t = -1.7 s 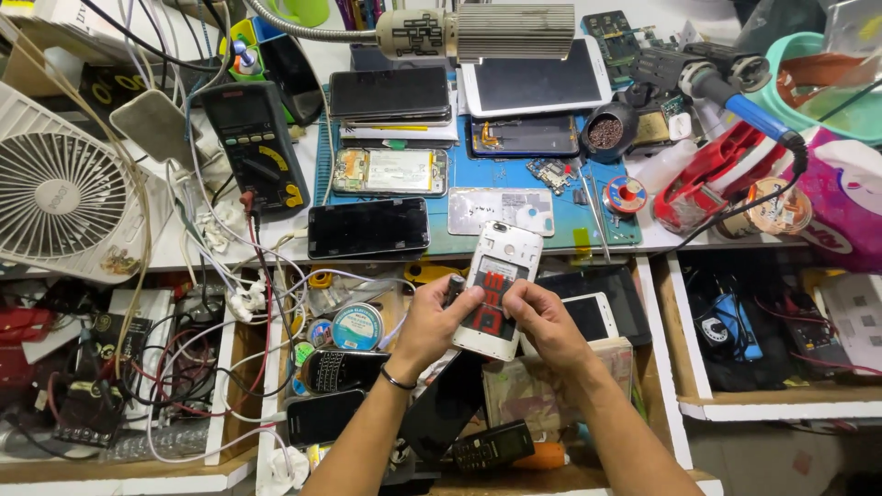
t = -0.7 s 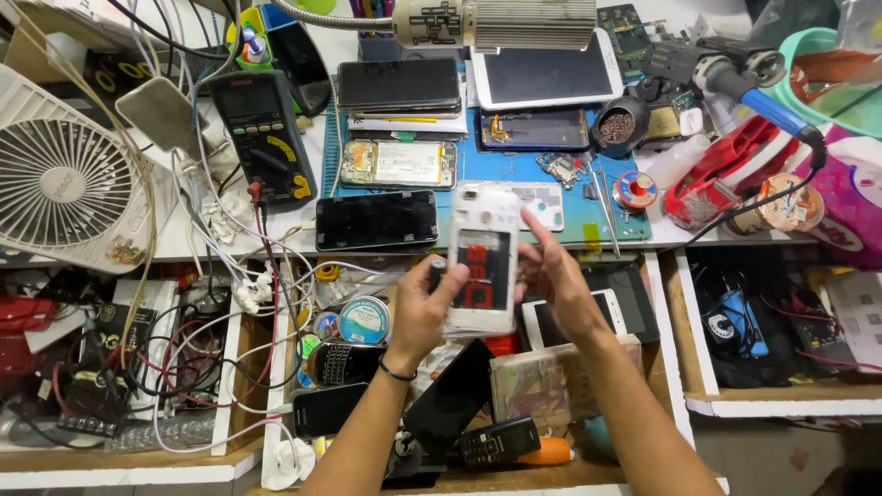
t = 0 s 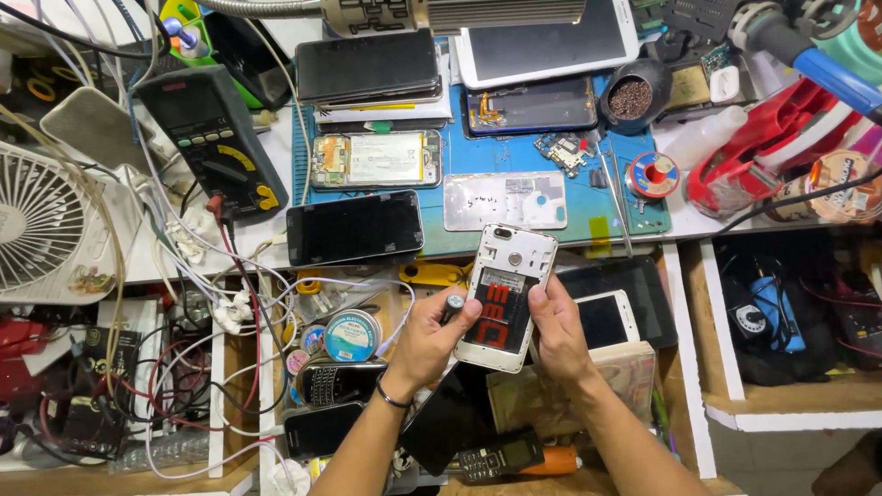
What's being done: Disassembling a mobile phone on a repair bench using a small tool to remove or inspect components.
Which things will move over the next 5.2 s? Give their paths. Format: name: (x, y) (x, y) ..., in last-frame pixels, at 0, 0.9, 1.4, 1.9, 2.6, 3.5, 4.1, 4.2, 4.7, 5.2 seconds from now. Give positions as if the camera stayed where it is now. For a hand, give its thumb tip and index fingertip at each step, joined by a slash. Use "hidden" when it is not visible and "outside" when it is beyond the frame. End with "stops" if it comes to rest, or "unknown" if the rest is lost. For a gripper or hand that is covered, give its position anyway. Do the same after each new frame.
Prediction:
white smartphone with exposed red-and-black battery: (504, 298) (518, 270) (521, 269) (520, 276) (518, 309) (518, 314) (526, 327) stops
small dark precision screwdriver: (451, 307) (436, 302) (435, 305) (439, 313) (440, 347) (444, 352) (466, 366) (469, 372) (456, 368) (383, 337)
left hand: (487, 297)/(474, 322) (472, 296)/(476, 300) (467, 298)/(474, 305) (470, 304)/(477, 314) (469, 338)/(475, 352) (467, 343)/(472, 350) (498, 360)/(485, 373) (501, 364)/(488, 382) (488, 364)/(475, 372) (385, 334)/(352, 307)
right hand: (534, 281)/(511, 261) (557, 279)/(542, 244) (550, 288)/(546, 242) (546, 295)/(544, 249) (543, 324)/(537, 281) (539, 328)/(528, 289) (544, 328)/(543, 276) (547, 332)/(543, 282) (532, 344)/(537, 295) (533, 336)/(541, 294)

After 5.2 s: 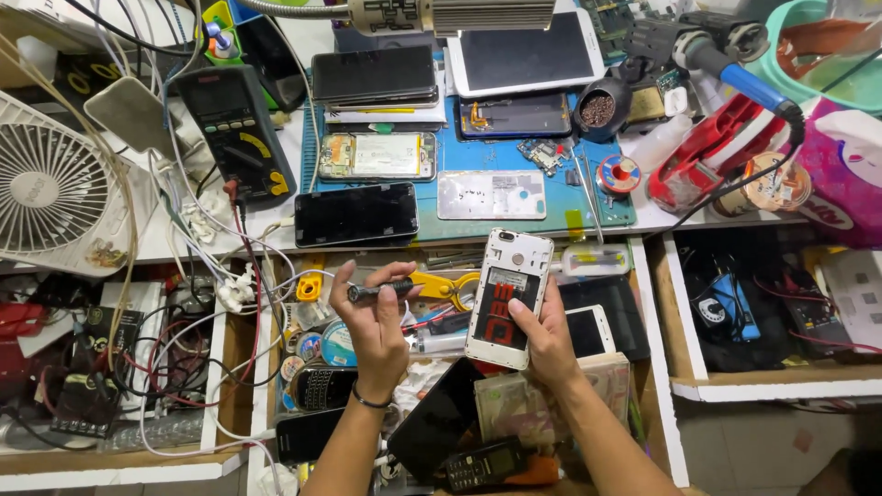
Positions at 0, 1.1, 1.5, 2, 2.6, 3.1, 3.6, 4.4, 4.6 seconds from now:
white smartphone with exposed red-and-black battery: (509, 298) (522, 292) (538, 271) (542, 269) (525, 274) (524, 274) (518, 277) (541, 269) (544, 271)
small dark precision screwdriver: (382, 291) (376, 301) (386, 304) (408, 309) (432, 313) (430, 318) hidden hidden hidden
left hand: (384, 288)/(356, 262) (386, 298)/(367, 294) (390, 296)/(370, 285) (413, 304)/(404, 279) (438, 319)/(417, 315) (450, 319)/(433, 316) (461, 314)/(450, 312) (518, 282)/(517, 260) (512, 263)/(527, 243)
right hand: (514, 299)/(522, 265) (535, 297)/(537, 262) (582, 289)/(571, 245) (594, 294)/(577, 243) (524, 289)/(544, 254) (523, 288)/(544, 253) (513, 293)/(539, 252) (530, 284)/(540, 251) (530, 282)/(534, 248)

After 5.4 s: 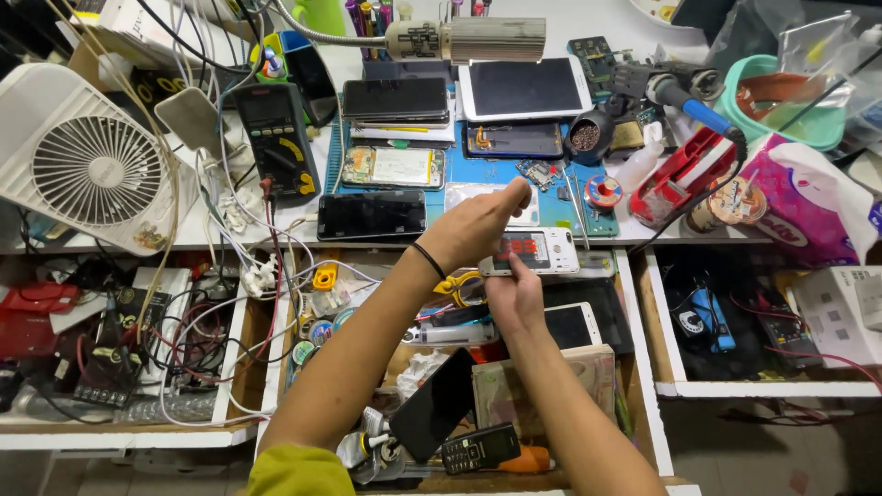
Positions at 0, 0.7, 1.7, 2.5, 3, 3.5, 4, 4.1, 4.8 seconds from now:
left hand: (496, 229)/(521, 210) (498, 208)/(499, 192) (492, 218)/(504, 204) (491, 208)/(496, 190) (486, 205)/(494, 191) (502, 207)/(488, 183) (496, 209)/(490, 186) (486, 198)/(487, 188) (491, 219)/(487, 202)
right hand: (509, 248)/(501, 232) (502, 251)/(486, 245) (503, 246)/(480, 236) (498, 259)/(522, 261) (496, 265)/(507, 256) (503, 260)/(500, 235) (502, 260)/(502, 234) (501, 260)/(500, 232) (516, 249)/(495, 253)

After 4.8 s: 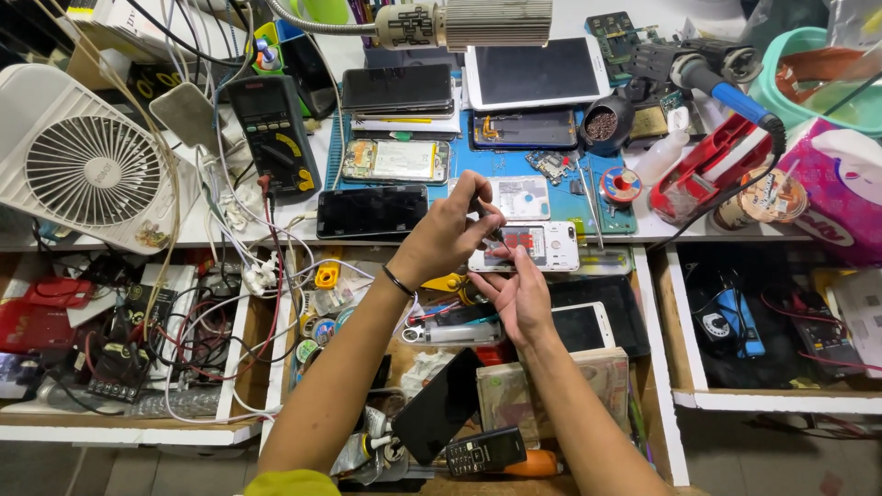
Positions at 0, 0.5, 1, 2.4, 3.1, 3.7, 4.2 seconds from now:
left hand: (493, 219)/(489, 201) (499, 205)/(495, 192) (504, 212)/(508, 199) stops
right hand: (522, 248)/(501, 252) (511, 252)/(505, 266) stops

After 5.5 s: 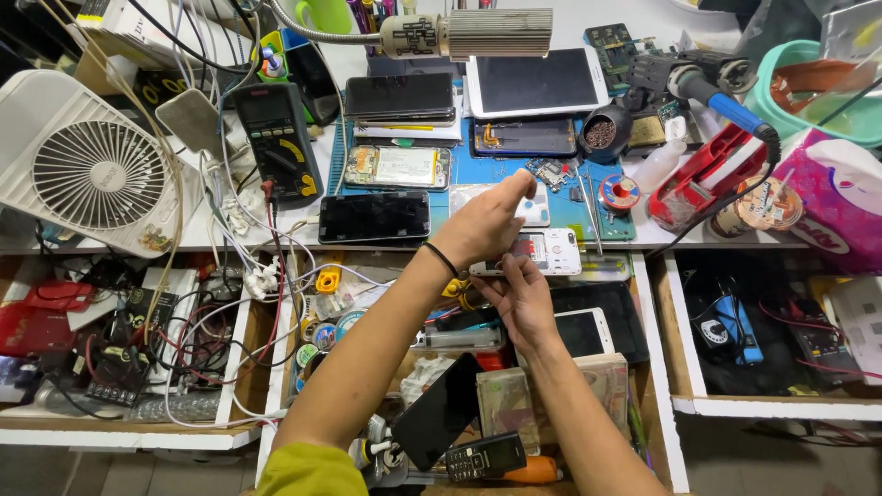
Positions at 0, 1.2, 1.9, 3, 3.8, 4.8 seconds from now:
white smartphone with exposed red-and-black battery: (525, 252) (526, 253) (526, 253) (524, 252) (524, 252) (486, 266)
small dark precision screwdriver: hidden hidden hidden (480, 213) (490, 234) (400, 280)
left hand: (524, 220)/(530, 197) (525, 213)/(518, 190) (523, 211)/(518, 186) (489, 216)/(483, 189) (498, 241)/(502, 212) (432, 264)/(415, 293)
right hand: (509, 256)/(509, 267) (511, 253)/(510, 266) (512, 254)/(510, 267) (516, 253)/(505, 266) (518, 254)/(508, 271) (471, 278)/(471, 307)

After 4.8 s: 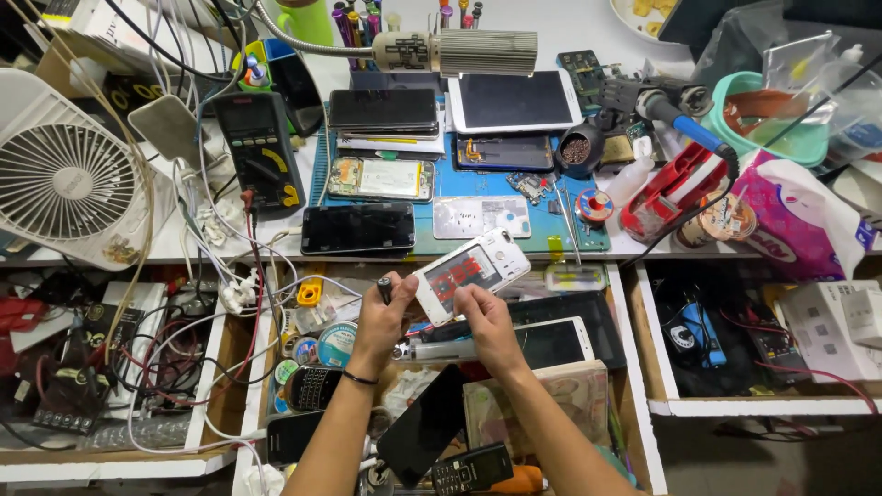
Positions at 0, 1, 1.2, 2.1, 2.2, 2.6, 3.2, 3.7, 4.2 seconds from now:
white smartphone with exposed red-and-black battery: (471, 276) (389, 234) (389, 237) (477, 290) (486, 291) (506, 285) (506, 284) (505, 285) (488, 295)
small dark precision screwdriver: (386, 291) (313, 295) (314, 294) (380, 300) (375, 299) (347, 296) (350, 296) stops
left hand: (418, 274)/(402, 304) (337, 260)/(322, 298) (339, 259)/(323, 299) (427, 290)/(395, 316) (403, 273)/(398, 306) (345, 281)/(341, 265) (356, 291)/(340, 262) (360, 294)/(342, 260) (367, 289)/(354, 262)
right hand: (457, 287)/(457, 316) (489, 224)/(493, 240) (466, 209)/(475, 213) (472, 304)/(454, 299) (477, 304)/(462, 302) (491, 301)/(473, 294) (494, 296)/(473, 294) (489, 297)/(473, 300) (478, 301)/(469, 304)

